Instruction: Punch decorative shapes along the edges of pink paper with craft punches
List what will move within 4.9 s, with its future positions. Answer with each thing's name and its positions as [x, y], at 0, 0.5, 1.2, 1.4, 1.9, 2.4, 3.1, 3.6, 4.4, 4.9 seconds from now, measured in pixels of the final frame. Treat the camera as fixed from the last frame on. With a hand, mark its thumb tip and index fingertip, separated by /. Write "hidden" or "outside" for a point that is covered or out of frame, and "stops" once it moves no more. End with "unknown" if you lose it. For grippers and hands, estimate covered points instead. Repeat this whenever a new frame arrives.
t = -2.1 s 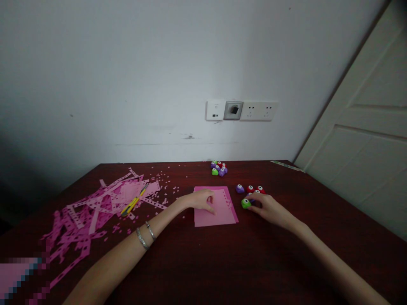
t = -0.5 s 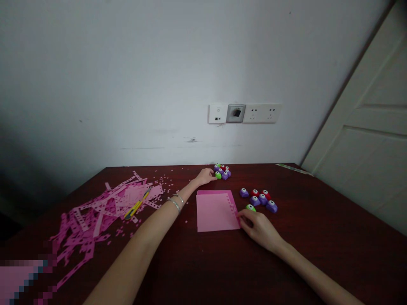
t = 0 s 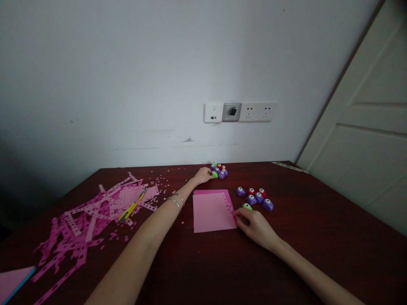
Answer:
green craft punch: [214, 175] [213, 177] [214, 196] [216, 197] [219, 203] [225, 202] [231, 200] [236, 198] [234, 201] [234, 202]
light pink paper sheet: [213, 212] [213, 212] [213, 212] [213, 212] [213, 212] [213, 212] [212, 209] [211, 202] [211, 197] [211, 197]
left hand: [216, 178]/[213, 177] [214, 181]/[211, 179] [216, 201]/[213, 197] [218, 203]/[215, 199] [221, 211]/[221, 208] [196, 195]/[195, 195] [197, 197]/[195, 196] [195, 190]/[195, 190] stops
right hand: [238, 219]/[233, 219] [239, 218]/[233, 219] [237, 212]/[233, 212] [228, 205]/[226, 201] [223, 211]/[223, 206] [227, 209]/[227, 206] [234, 206]/[232, 204] [241, 204]/[238, 201] [239, 208]/[236, 204] [239, 209]/[236, 205]

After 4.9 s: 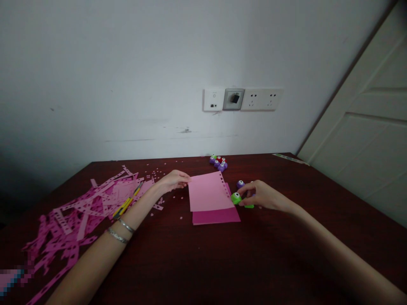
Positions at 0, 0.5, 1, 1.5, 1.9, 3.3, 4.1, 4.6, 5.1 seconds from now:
green craft punch: [236, 198] [236, 198] [234, 200] [230, 207] [230, 209] [231, 209] [232, 211] stops
light pink paper sheet: [211, 192] [209, 191] [211, 192] [210, 198] [210, 202] stops
left hand: [192, 182]/[192, 181] [192, 182]/[191, 181] [193, 183]/[193, 182] [194, 186]/[193, 186] [198, 191]/[194, 184] [223, 201]/[221, 212] [227, 200]/[223, 215] [226, 201]/[225, 214] [237, 209]/[229, 218]
right hand: [240, 204]/[236, 199] [240, 204]/[235, 199] [237, 206]/[233, 201] [234, 211]/[228, 206] [234, 213]/[229, 208] [228, 205]/[241, 221] [228, 207]/[242, 222] stops

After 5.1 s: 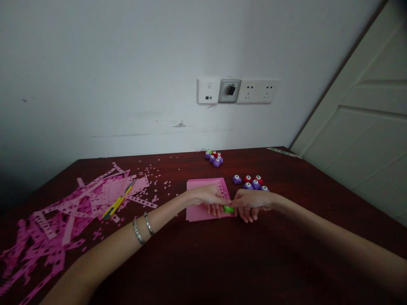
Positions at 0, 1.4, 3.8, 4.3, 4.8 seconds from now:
green craft punch: [228, 208] [228, 209] [247, 201] stops
left hand: [233, 204]/[225, 214] [206, 209]/[204, 197] [206, 159]/[206, 158] [208, 159]/[206, 158] [204, 153]/[201, 152]
right hand: [225, 205]/[237, 218] [234, 214]/[225, 207] unknown

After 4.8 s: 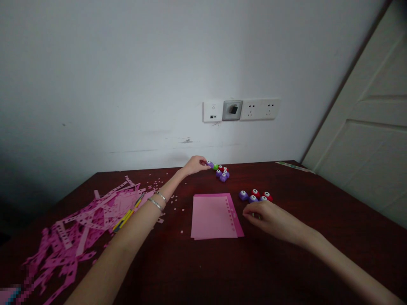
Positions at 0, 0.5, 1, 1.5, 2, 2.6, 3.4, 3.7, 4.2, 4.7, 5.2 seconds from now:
purple craft punch: [210, 164] [220, 194] [228, 205] [230, 207] [237, 204] [238, 206] [239, 207] [238, 209] stops
light pink paper sheet: [212, 216] [212, 216] [212, 216] [212, 216] [212, 216] [212, 214] [209, 203] [208, 201] stops
left hand: [210, 168]/[208, 166] [219, 200]/[217, 196] [228, 212]/[224, 207] [231, 216]/[228, 208] [199, 200]/[198, 197] [199, 198]/[197, 197] [193, 188]/[194, 188] stops
right hand: [245, 217]/[244, 221] [245, 204]/[241, 206] [234, 211]/[234, 205] [233, 216]/[232, 210] [240, 211]/[240, 206] [242, 213]/[239, 207] [243, 213]/[238, 208] [242, 216]/[238, 210] stops

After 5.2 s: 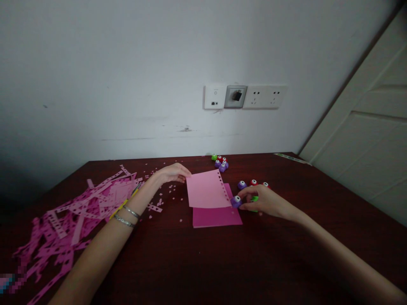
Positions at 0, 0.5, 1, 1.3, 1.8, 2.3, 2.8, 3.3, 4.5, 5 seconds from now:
purple craft punch: [236, 202] [236, 202] [236, 202] [235, 203] [232, 210] stops
light pink paper sheet: [207, 189] [207, 189] [207, 189] [208, 190] [209, 195] [207, 197] [208, 199] stops
left hand: [191, 178]/[192, 178] [191, 177]/[192, 178] [191, 178]/[193, 178] [193, 179]/[194, 178] [195, 181]/[195, 181] [201, 185]/[198, 180] [212, 205]/[213, 190] [217, 209]/[215, 193] [223, 187]/[215, 195] [238, 202]/[226, 212]
right hand: [241, 207]/[236, 202] [241, 208]/[235, 202] [241, 208]/[235, 201] [240, 209]/[235, 204] [238, 214]/[232, 208] [238, 215]/[232, 208] [238, 215]/[232, 208] [237, 214]/[232, 207] [231, 201]/[243, 210] [228, 207]/[244, 217]

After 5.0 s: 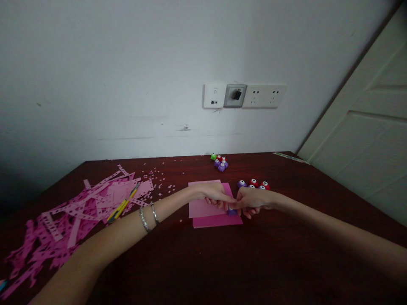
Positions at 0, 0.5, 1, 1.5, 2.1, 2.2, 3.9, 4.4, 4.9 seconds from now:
purple craft punch: [231, 210] [232, 210] [231, 210] [231, 209] [241, 208] [243, 208] hidden hidden [250, 207]
left hand: [238, 202]/[226, 211] [236, 209]/[225, 212] [232, 201]/[221, 202] [216, 211]/[211, 203] [216, 211]/[210, 203] [215, 211]/[209, 204] [210, 173]/[208, 174] [223, 172]/[216, 171] [220, 169]/[217, 172]
right hand: [228, 207]/[244, 216] [229, 209]/[239, 217] [227, 208]/[242, 217] [233, 212]/[231, 204] [247, 210]/[240, 206] [249, 210]/[242, 206] [241, 207]/[243, 215] [242, 204]/[244, 213] [239, 192]/[232, 194]

